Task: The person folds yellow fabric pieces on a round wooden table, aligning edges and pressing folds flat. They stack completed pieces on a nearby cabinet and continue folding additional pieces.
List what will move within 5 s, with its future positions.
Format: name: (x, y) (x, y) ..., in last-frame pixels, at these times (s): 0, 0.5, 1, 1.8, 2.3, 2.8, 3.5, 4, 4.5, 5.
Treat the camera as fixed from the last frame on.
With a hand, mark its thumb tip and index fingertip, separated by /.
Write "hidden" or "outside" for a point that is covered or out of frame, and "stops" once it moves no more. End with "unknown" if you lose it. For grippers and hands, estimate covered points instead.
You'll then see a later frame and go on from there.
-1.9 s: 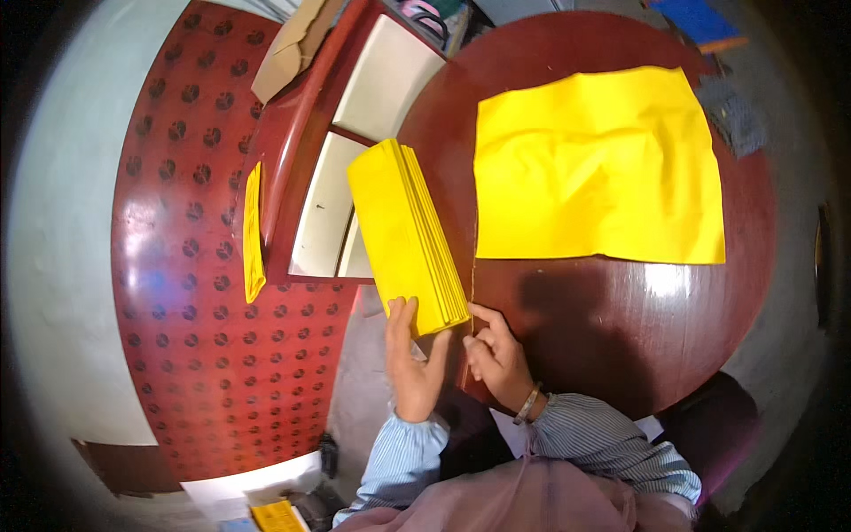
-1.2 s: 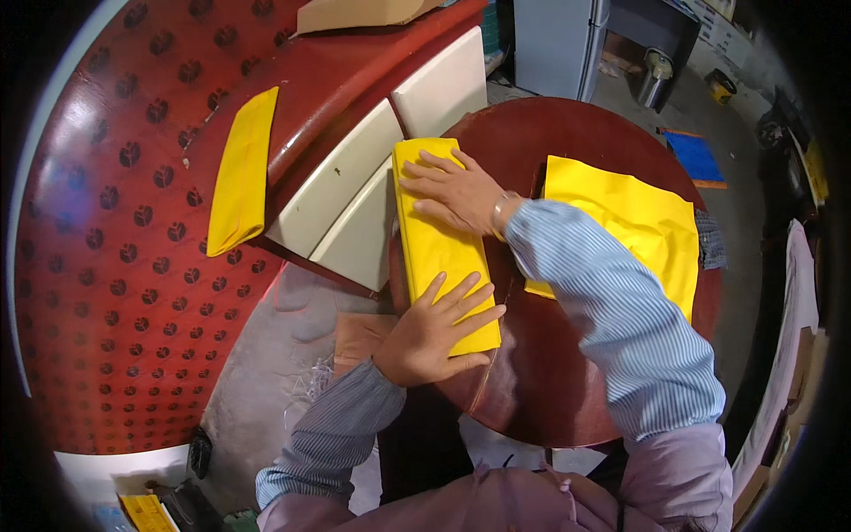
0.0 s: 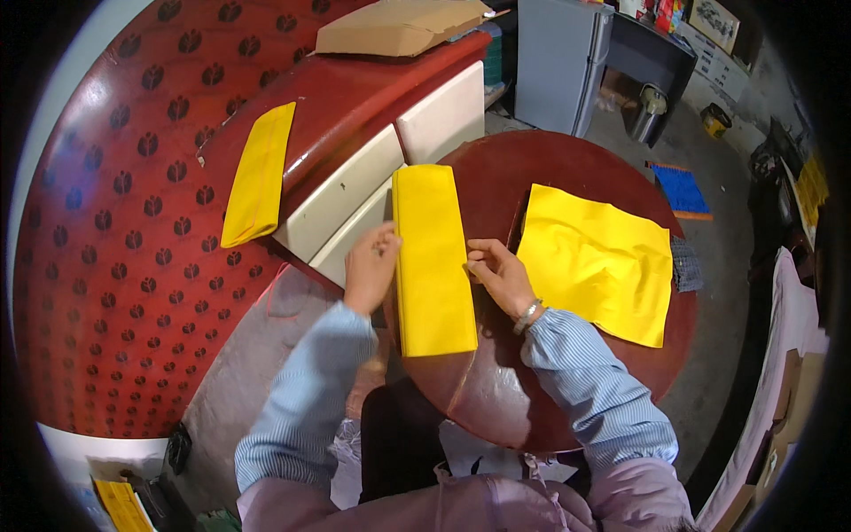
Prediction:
folded yellow fabric piece: (435, 258) (432, 259) (432, 255) (565, 256) (559, 269) (566, 259) stops
folded yellow fabric with pink seam: (258, 176) (258, 176) (258, 176) (258, 176) (260, 173) (259, 182) (420, 252) (432, 259) stops
left hand: (399, 245)/(393, 229) (408, 234)/(401, 237) (412, 220)/(410, 226) (341, 237)/(350, 232) (256, 219)/(277, 209) (268, 235)/(284, 224) (396, 201)/(406, 190) (414, 206)/(415, 200) (418, 205)/(418, 200) (410, 203)/(405, 198)
right hand: (469, 260)/(469, 247) (462, 256)/(466, 257) (461, 249)/(465, 251) (570, 244)/(569, 233) (534, 218)/(535, 187) (284, 187)/(299, 191) (438, 325)/(447, 287) (441, 311)/(454, 279) (442, 315)/(456, 282) (464, 328)/(461, 324)

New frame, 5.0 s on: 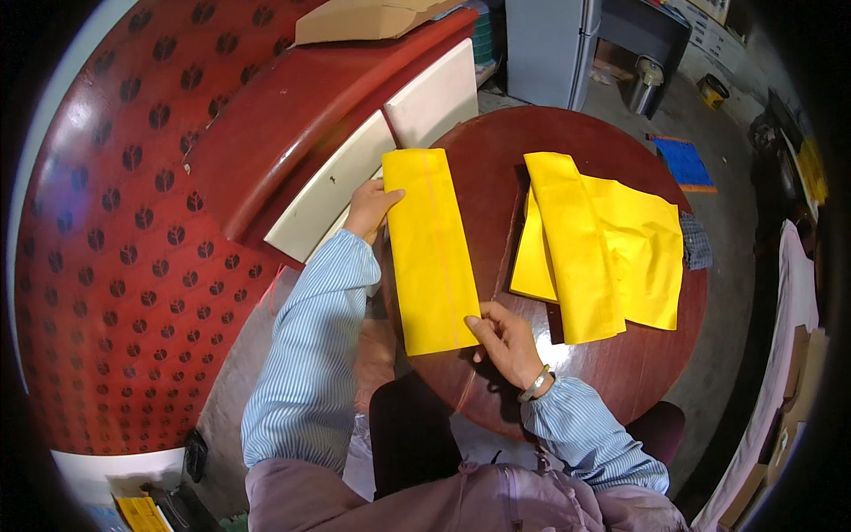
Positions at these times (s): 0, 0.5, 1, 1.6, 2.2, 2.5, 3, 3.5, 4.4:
stack of folded yellow fabric: hidden hidden hidden hidden hidden hidden (432, 254) (449, 272) (454, 270)
folded yellow fabric with pink seam: (431, 250) (434, 253) (432, 252) (433, 248) (433, 248) (433, 248) (432, 248) (448, 270) (447, 255)
left hand: (405, 190)/(399, 185) (411, 305)/(411, 279) (415, 346)/(413, 329) (474, 327)/(460, 272) (484, 336)/(476, 280) (436, 302)/(408, 252) (410, 306)/(403, 283) (441, 340)/(435, 312) (395, 454)/(386, 451)
right hand: (470, 320)/(467, 316) (475, 318)/(476, 323) (473, 317)/(476, 321) (407, 242)/(395, 219) (404, 195)/(394, 186) (453, 193)/(452, 165) (470, 298)/(475, 275) (501, 314)/(497, 292) (602, 365)/(598, 360)

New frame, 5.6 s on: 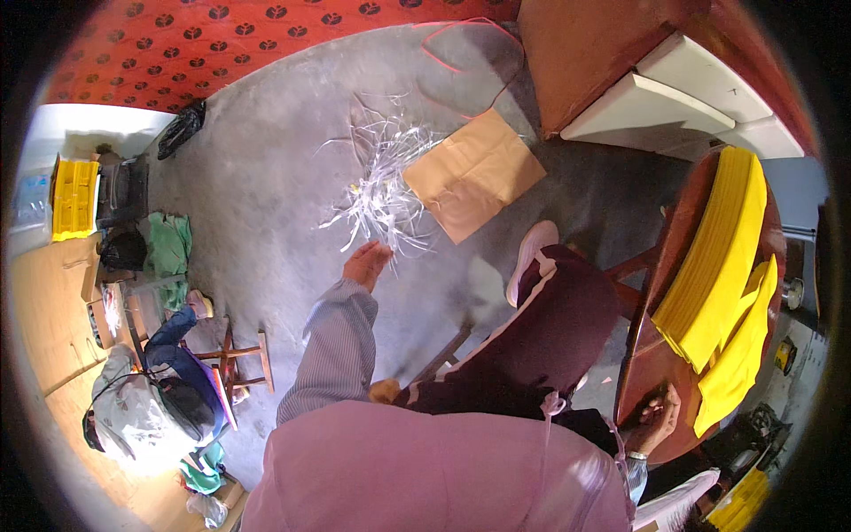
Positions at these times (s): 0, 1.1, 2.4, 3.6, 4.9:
stack of folded yellow fabric: (711, 259) (711, 259) (722, 267) (690, 359) (690, 359)
folded yellow fabric with pink seam: (738, 253) (738, 253) (734, 278) (696, 367) (696, 367)
thin white plastic string: (391, 257) (592, 338) (631, 314) (582, 382) (588, 403)
left hand: (375, 247)/(375, 242) (540, 414)/(549, 409) (685, 251)/(652, 229) (558, 351)/(550, 341) (575, 324)/(559, 324)
right hand: (672, 394)/(667, 386) (579, 375)/(540, 357) (695, 308)/(673, 310) (607, 409)/(608, 403) (595, 415)/(601, 411)

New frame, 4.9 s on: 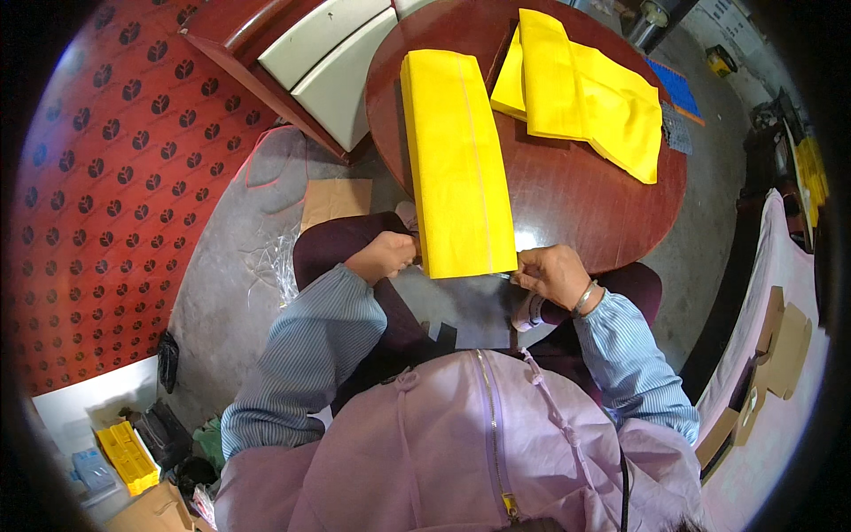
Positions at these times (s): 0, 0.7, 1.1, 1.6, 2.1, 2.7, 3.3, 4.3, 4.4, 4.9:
thin white plastic string: (505, 275) (447, 241) (413, 222) (405, 175) (403, 163) (441, 132) (472, 136) (455, 137) stops
left hand: (421, 240)/(422, 252) (410, 207)/(411, 216) (407, 210)/(407, 214) (391, 172)/(387, 171) (386, 155)/(378, 172) (434, 142)/(446, 136) (457, 137)/(458, 134) (440, 130)/(442, 131) stops
right hand: (518, 277)/(519, 269) (505, 219)/(513, 211) (498, 187)/(503, 176) (497, 159)/(501, 151) (507, 135)/(521, 133) (453, 139)/(462, 142) (466, 114)/(455, 118) (469, 125)/(465, 127) (467, 135)/(465, 135) (466, 142)/(467, 136)

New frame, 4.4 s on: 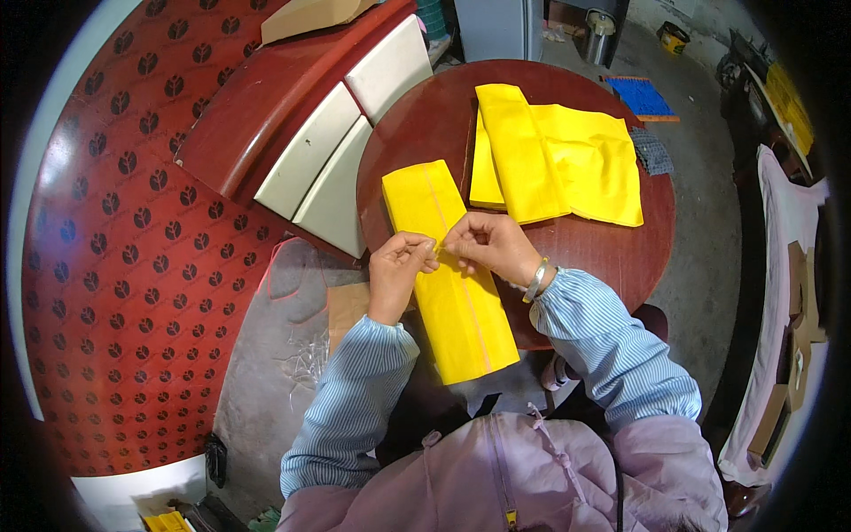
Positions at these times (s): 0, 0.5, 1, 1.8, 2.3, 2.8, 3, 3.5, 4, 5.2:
stack of folded yellow fabric: (448, 274) (448, 274) (448, 274) (448, 274) (448, 274) (443, 273) (446, 270) (463, 297) (520, 166) (448, 218)
folded yellow fabric with pink seam: (449, 274) (449, 274) (449, 274) (449, 274) (449, 274) (444, 273) (447, 270) (463, 298) hidden (457, 212)
thin white plastic string: (439, 249) (441, 250) (444, 256) (446, 248) (438, 259) (419, 264) (424, 255) (462, 291) hidden (495, 242)
left hand: (428, 243)/(431, 244) (432, 243)/(431, 240) (445, 272)/(439, 265) (424, 258)/(425, 252) (408, 262)/(410, 263) (395, 254)/(403, 253) (390, 265)/(405, 260) (451, 297)/(439, 269) (531, 295)/(451, 241) (484, 276)/(444, 228)
right hand: (453, 246)/(452, 246) (454, 252)/(454, 245) (451, 248)/(454, 242) (470, 242)/(470, 234) (469, 229)/(469, 234) (436, 259)/(438, 252) (438, 251)/(441, 246) (479, 290)/(476, 290) (571, 233)/(563, 218) (523, 208)/(511, 219)

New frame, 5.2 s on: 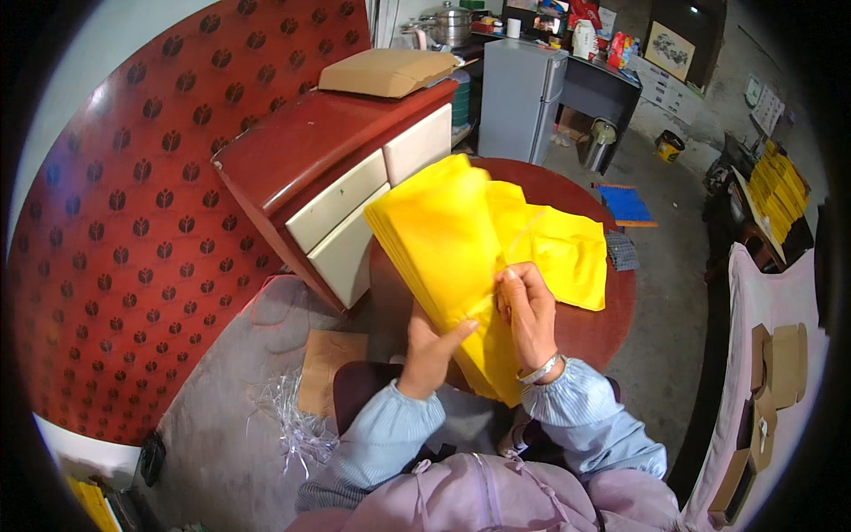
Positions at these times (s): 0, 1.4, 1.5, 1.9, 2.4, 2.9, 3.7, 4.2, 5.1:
stack of folded yellow fabric: (455, 277) (436, 316) stops
folded yellow fabric with pink seam: (463, 273) (437, 316) stops
thin white plastic string: (485, 301) (432, 297) (434, 294) (442, 298) (442, 295) (444, 300) (448, 296) (446, 298) (443, 305)
left hand: (473, 325)/(448, 286) (427, 280)/(427, 245) (423, 281)/(427, 250) (433, 305)/(433, 287) (434, 300)/(433, 299) (427, 301)/(427, 299) (432, 288)/(430, 291) (434, 290)/(433, 294) (436, 301)/(431, 301)
right hand: (510, 278)/(500, 285) (439, 295)/(436, 300) (440, 292)/(437, 298) (441, 285)/(438, 287) (451, 292)/(449, 286) (460, 295)/(462, 292) (465, 295)/(466, 295) (463, 296)/(463, 294) (452, 305)/(452, 303)

